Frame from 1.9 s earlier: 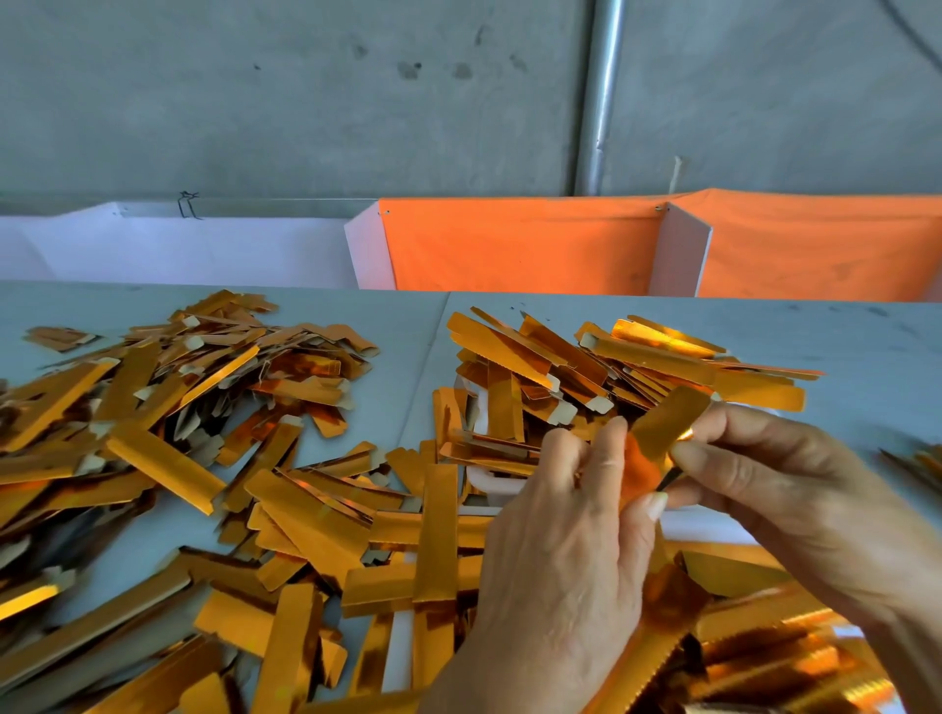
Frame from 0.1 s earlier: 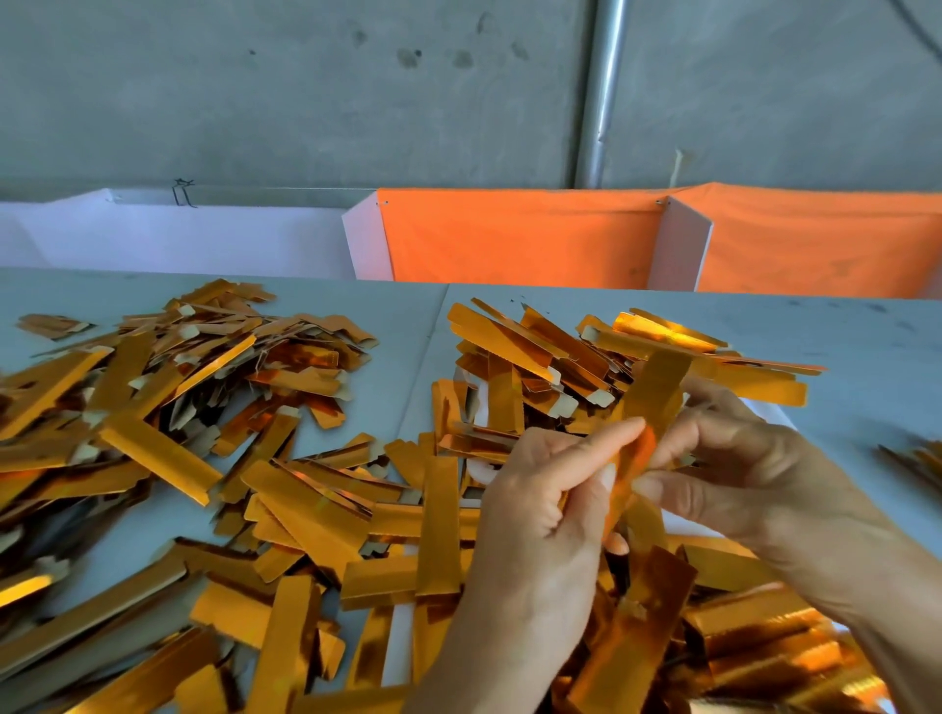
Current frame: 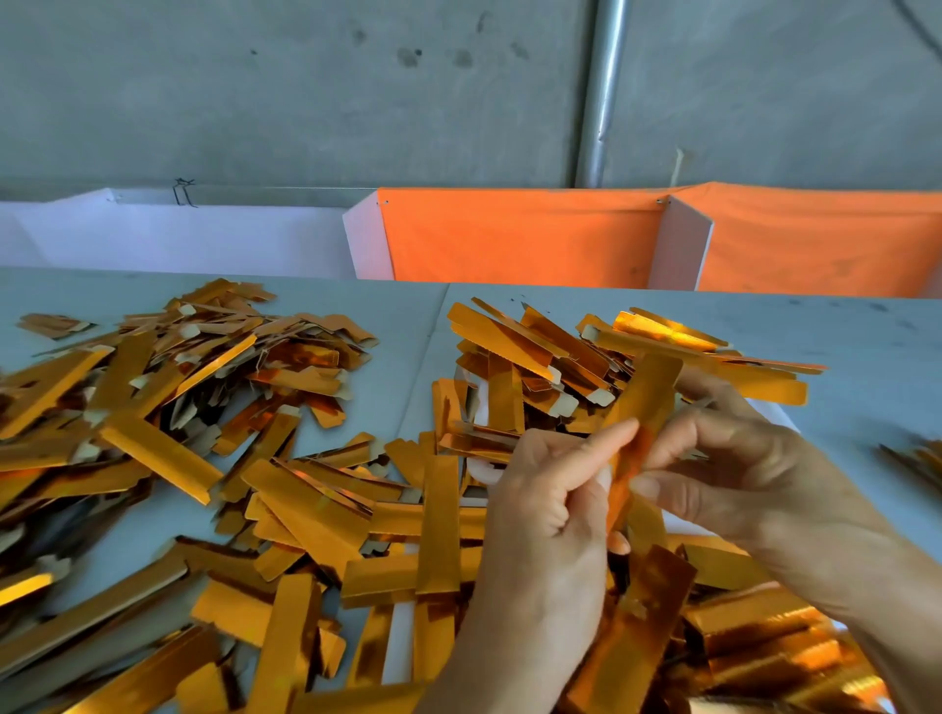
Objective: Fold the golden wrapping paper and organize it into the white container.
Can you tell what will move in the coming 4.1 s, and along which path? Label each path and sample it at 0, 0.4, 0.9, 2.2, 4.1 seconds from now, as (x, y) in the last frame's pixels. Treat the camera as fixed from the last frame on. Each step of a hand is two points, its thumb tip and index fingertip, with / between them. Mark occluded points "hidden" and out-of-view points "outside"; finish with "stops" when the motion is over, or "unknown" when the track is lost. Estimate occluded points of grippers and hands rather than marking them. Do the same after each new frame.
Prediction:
golden foil paper piece: (633, 439) (628, 438) (624, 431) (620, 424) (650, 454)
left hand: (614, 456)/(658, 407) (609, 448)/(655, 407) (599, 448)/(631, 394) (631, 470)/(647, 380) (664, 492)/(676, 446)
right hand: (640, 554)/(644, 544) (622, 485)/(630, 482) (637, 494)/(629, 483) (654, 456)/(652, 388) (681, 429)/(643, 410)

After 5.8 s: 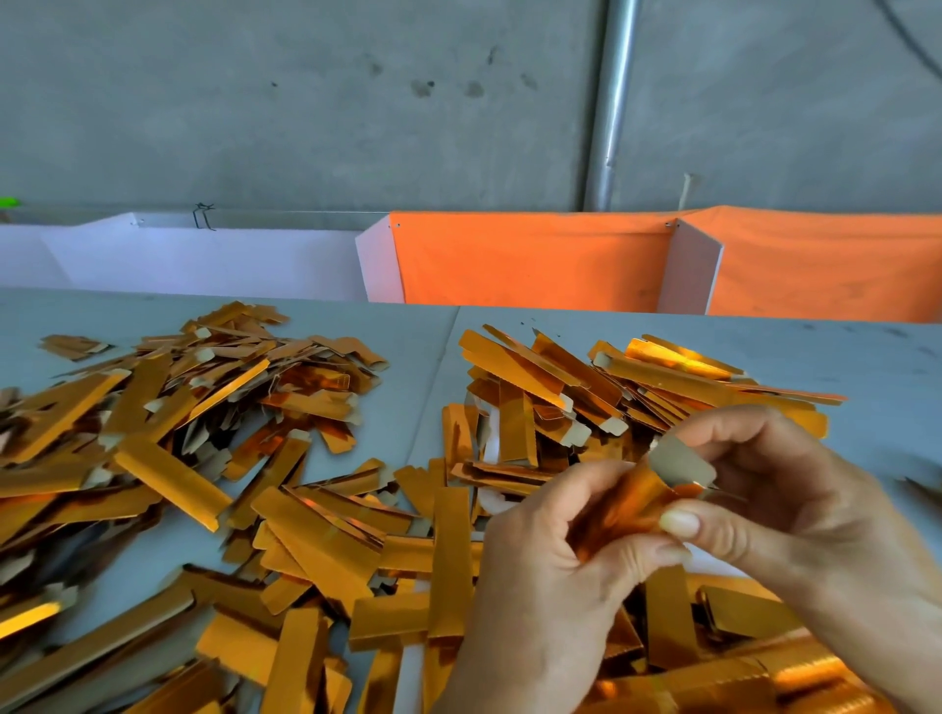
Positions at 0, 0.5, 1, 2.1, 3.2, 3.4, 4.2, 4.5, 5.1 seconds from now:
golden foil paper piece: (636, 498) (605, 494) (595, 495) (618, 537) (631, 582) (609, 567) (576, 483) (572, 471) (651, 521)
right hand: (693, 559)/(661, 460) (658, 509)/(644, 456) (616, 517)/(624, 501) (631, 572)/(630, 552) (612, 558)/(629, 563) (624, 571)/(630, 565) (607, 502)/(604, 475) (597, 526)/(606, 506) (676, 519)/(662, 479)

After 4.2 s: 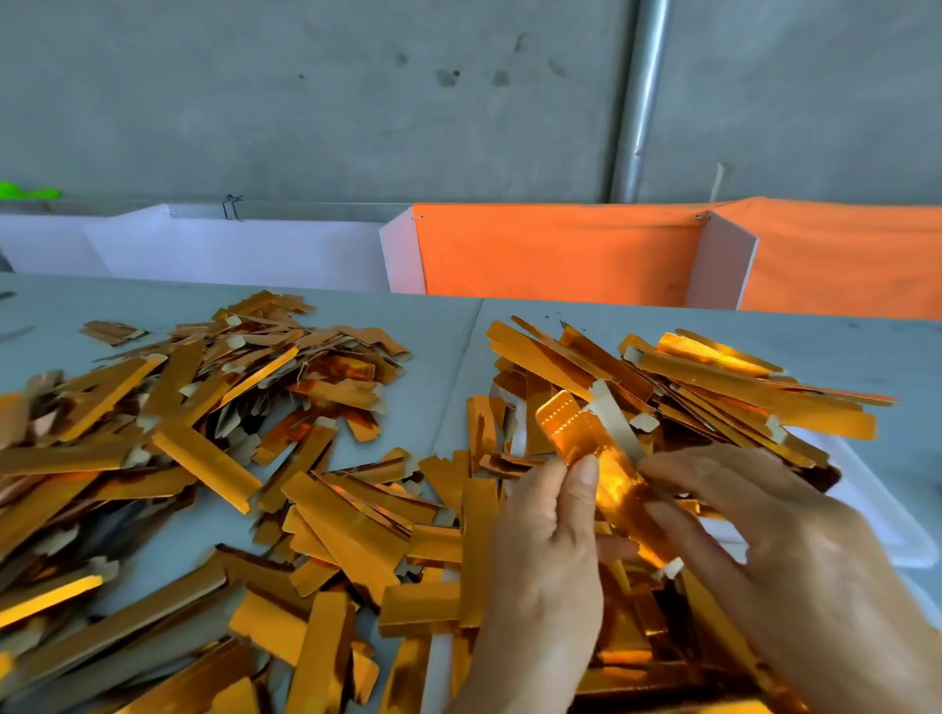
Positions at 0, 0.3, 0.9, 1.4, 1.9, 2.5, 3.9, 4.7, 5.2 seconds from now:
golden foil paper piece: (612, 478) (608, 467) (695, 521) (700, 516) (683, 494) (670, 465) (622, 506) (628, 527) (635, 533)
left hand: (593, 450)/(621, 465) (607, 464)/(604, 440) (700, 502)/(690, 497) (722, 511)/(705, 479) (680, 520)/(664, 499) (710, 468)/(540, 384) (636, 471)/(612, 438) (633, 477)/(643, 417) (628, 487)/(649, 426)
right hand: (644, 500)/(640, 471) (632, 523)/(645, 503) (723, 519)/(707, 477) (755, 559)/(693, 493) (718, 510)/(710, 492) (728, 486)/(724, 460) (652, 507)/(656, 492) (660, 531)/(651, 498) (640, 521)/(649, 508)

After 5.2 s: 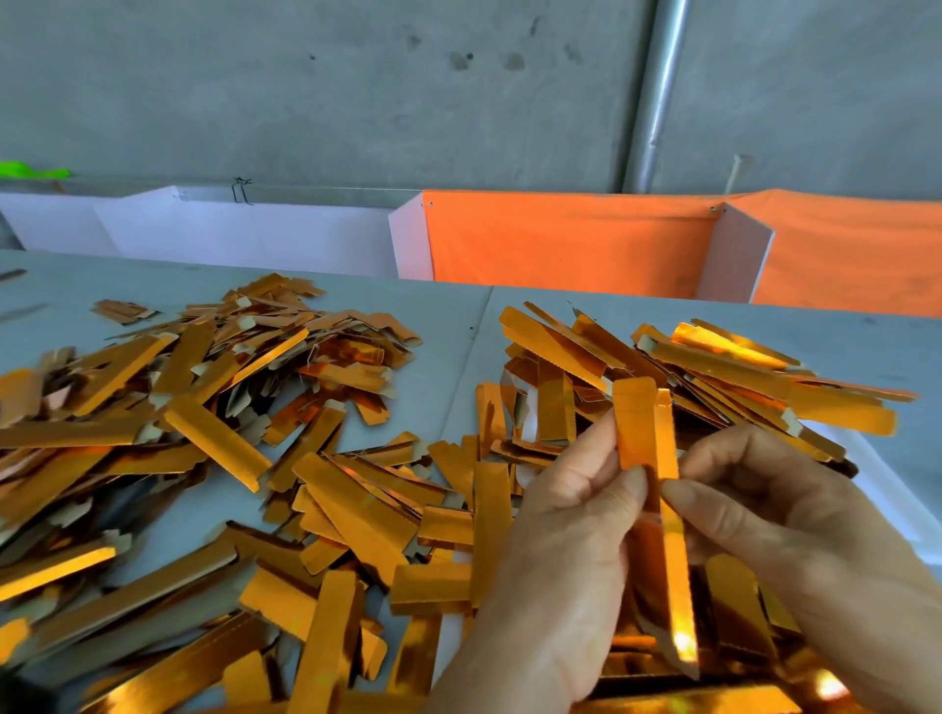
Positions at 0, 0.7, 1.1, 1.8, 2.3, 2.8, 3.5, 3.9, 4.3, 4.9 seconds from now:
golden foil paper piece: (653, 518) (667, 505) (674, 511) (707, 495) (736, 467) (687, 485) (689, 493) (694, 493) (690, 502) (691, 506)
left hand: (646, 472)/(669, 411) (732, 519)/(678, 408) (651, 471)/(655, 384) (665, 480)/(707, 410) (706, 560)/(725, 453) (652, 468)/(691, 399) (721, 527)/(713, 432) (735, 531)/(720, 433) (740, 549)/(727, 447) (744, 549)/(708, 482)
right hand: (663, 505)/(670, 493) (688, 511)/(684, 441) (696, 509)/(678, 435) (777, 484)/(705, 397) (778, 472)/(761, 451) (835, 453)/(741, 482) (776, 474)/(739, 466) (835, 492)/(745, 474) (828, 504)/(731, 485) (835, 543)/(744, 493)

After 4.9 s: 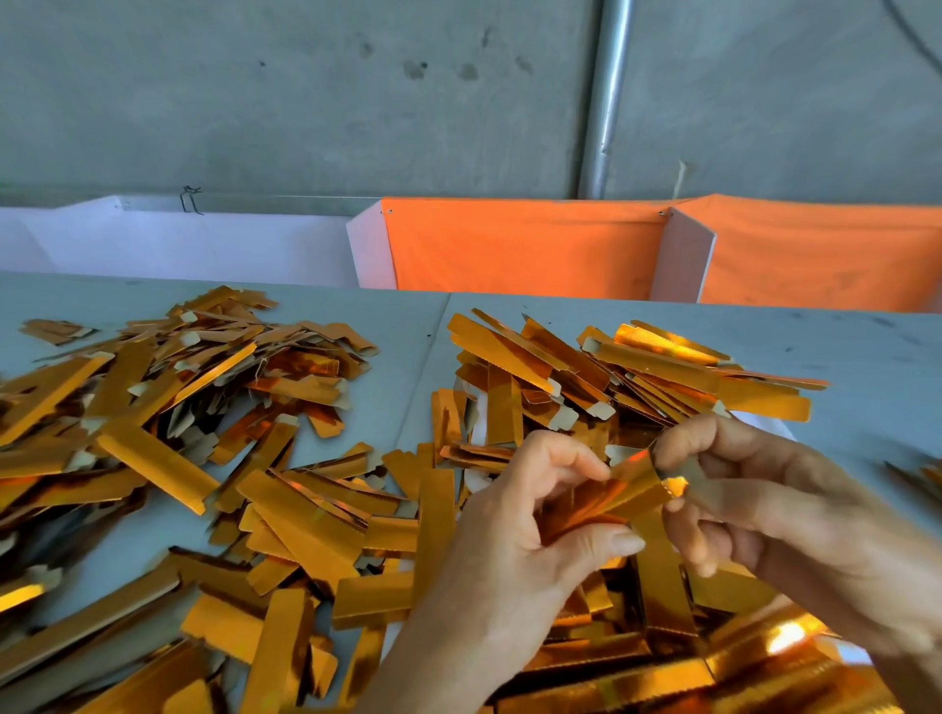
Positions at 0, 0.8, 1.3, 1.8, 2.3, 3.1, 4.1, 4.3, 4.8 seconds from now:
golden foil paper piece: (606, 499) (622, 510) (637, 515) (636, 518) (634, 518) (662, 516) (677, 509) (666, 513) (635, 532)
left hand: (655, 536)/(622, 475) (679, 547)/(662, 502) (681, 561)/(667, 496) (673, 560)/(668, 502) (673, 553)/(684, 528) (661, 547)/(680, 498) (685, 534)/(692, 490) (670, 535)/(682, 503) (672, 562)/(661, 534)
right hand: (716, 525)/(655, 483) (671, 504)/(666, 483) (703, 512)/(687, 496) (684, 529)/(684, 502) (676, 528)/(664, 499) (693, 508)/(684, 492) (713, 500)/(678, 475) (689, 513)/(674, 486) (680, 551)/(666, 514)

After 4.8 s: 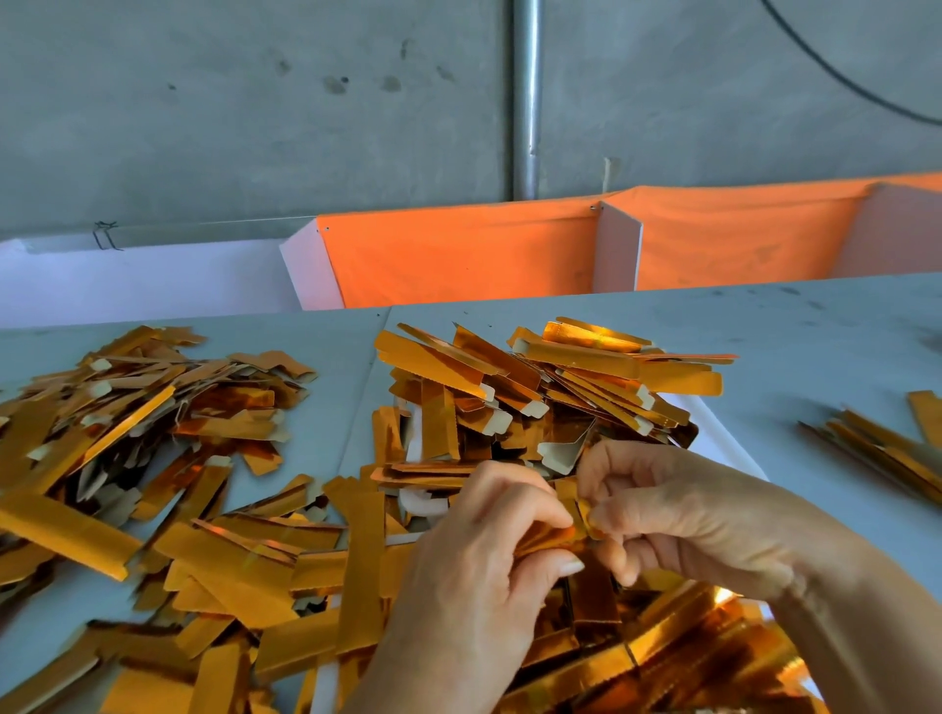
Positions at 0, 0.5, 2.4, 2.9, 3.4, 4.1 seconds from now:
golden foil paper piece: (551, 530) (547, 531) hidden hidden (567, 522) (570, 522)
right hand: (591, 543)/(579, 508) (577, 524)/(567, 505) unknown

